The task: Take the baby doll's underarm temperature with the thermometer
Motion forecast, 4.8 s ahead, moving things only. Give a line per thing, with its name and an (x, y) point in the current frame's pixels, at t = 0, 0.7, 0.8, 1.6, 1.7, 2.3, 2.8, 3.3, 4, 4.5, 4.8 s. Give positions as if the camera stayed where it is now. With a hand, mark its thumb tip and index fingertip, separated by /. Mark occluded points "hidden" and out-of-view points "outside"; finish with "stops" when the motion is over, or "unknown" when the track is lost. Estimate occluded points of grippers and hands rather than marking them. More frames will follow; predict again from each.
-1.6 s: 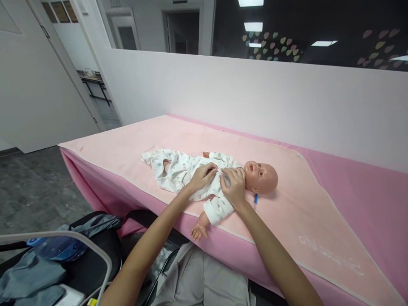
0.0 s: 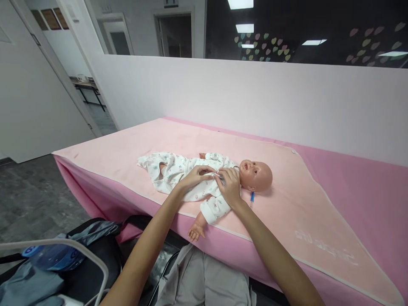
left hand: (215, 178)/(218, 173) (215, 175)/(216, 173) (215, 176)/(216, 173) (202, 174)/(205, 176) (200, 177)/(202, 178) (198, 171)/(200, 170) (201, 177)/(201, 171) stops

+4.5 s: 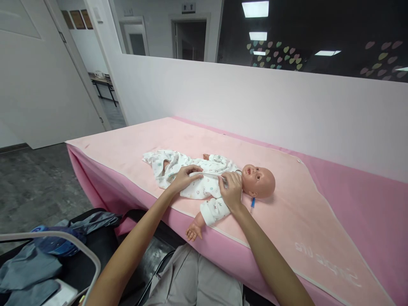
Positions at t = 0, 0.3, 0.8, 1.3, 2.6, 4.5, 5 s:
glass thermometer with blue end: (252, 207) (252, 207) (252, 207) (252, 207) (231, 166) hidden hidden
left hand: (203, 175)/(203, 172) (204, 176)/(204, 171) (204, 176)/(203, 172) (205, 168)/(206, 174) (220, 154)/(220, 158) (224, 158)/(217, 163) (223, 159)/(218, 165)
right hand: (221, 177)/(220, 179) (221, 178)/(220, 180) (222, 177)/(221, 179) (227, 182)/(224, 179) (245, 171)/(245, 170) (268, 165)/(258, 169) (292, 167)/(288, 161)

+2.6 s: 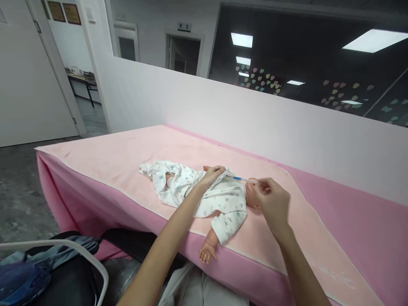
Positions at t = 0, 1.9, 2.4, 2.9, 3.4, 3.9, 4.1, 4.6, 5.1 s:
left hand: (226, 168)/(226, 171) (226, 170)/(217, 175) (225, 171)/(219, 177) (226, 171)/(219, 176) (226, 170)/(219, 176) (226, 171)/(220, 176) (226, 171)/(220, 175) (225, 171)/(221, 174) (238, 185)/(244, 174)
right hand: (257, 185)/(256, 184) (269, 178)/(259, 181) (289, 180)/(285, 174) (269, 180)/(261, 181) (273, 183)/(258, 183) unknown

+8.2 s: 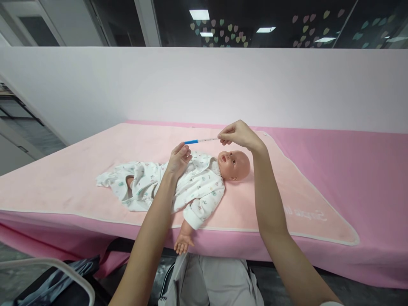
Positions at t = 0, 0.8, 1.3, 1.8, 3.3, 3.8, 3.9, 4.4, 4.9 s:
glass thermometer with blue end: (201, 140) (201, 141) (201, 141) (201, 141) (233, 193) stops
left hand: (186, 148)/(183, 144) (186, 148)/(183, 145) (187, 148)/(183, 145) (187, 148)/(184, 146) (202, 158)/(203, 150) (207, 165)/(210, 161) (208, 166)/(211, 161) (206, 170)/(211, 162) (205, 169)/(210, 158)
right hand: (220, 138)/(219, 140) (218, 138)/(219, 142) (218, 139)/(219, 142) (218, 138)/(220, 141) (209, 172)/(207, 174) (209, 169)/(206, 168) stops

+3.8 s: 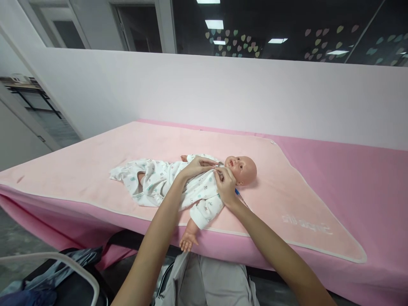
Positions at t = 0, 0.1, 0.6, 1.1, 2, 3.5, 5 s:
left hand: (216, 168)/(218, 164) (216, 168)/(219, 164) (214, 172)/(218, 165) (213, 171)/(218, 161) (213, 170)/(217, 156) (201, 165)/(205, 162) (203, 181)/(204, 178)
right hand: (217, 171)/(214, 170) (216, 171)/(214, 170) (214, 173)/(211, 171) (215, 172)/(212, 168) (215, 173)/(212, 167) (204, 178)/(198, 174) (208, 176)/(204, 177)

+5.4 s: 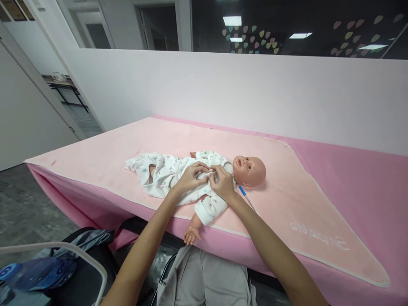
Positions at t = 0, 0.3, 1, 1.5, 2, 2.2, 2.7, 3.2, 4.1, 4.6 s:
left hand: (209, 177)/(211, 175) (208, 176)/(210, 175) (205, 173)/(208, 174) (207, 172)/(208, 174) (206, 170)/(207, 173) (201, 168)/(204, 168) (193, 182)/(196, 176) (193, 182)/(196, 178) (191, 180)/(195, 181) (190, 180)/(196, 182)
right hand: (213, 175)/(209, 170) (214, 173)/(210, 170) (213, 172)/(211, 169) (209, 177)/(207, 168) (209, 177)/(207, 167) (210, 173)/(209, 167) (198, 179)/(195, 173) (201, 178)/(198, 179) stops

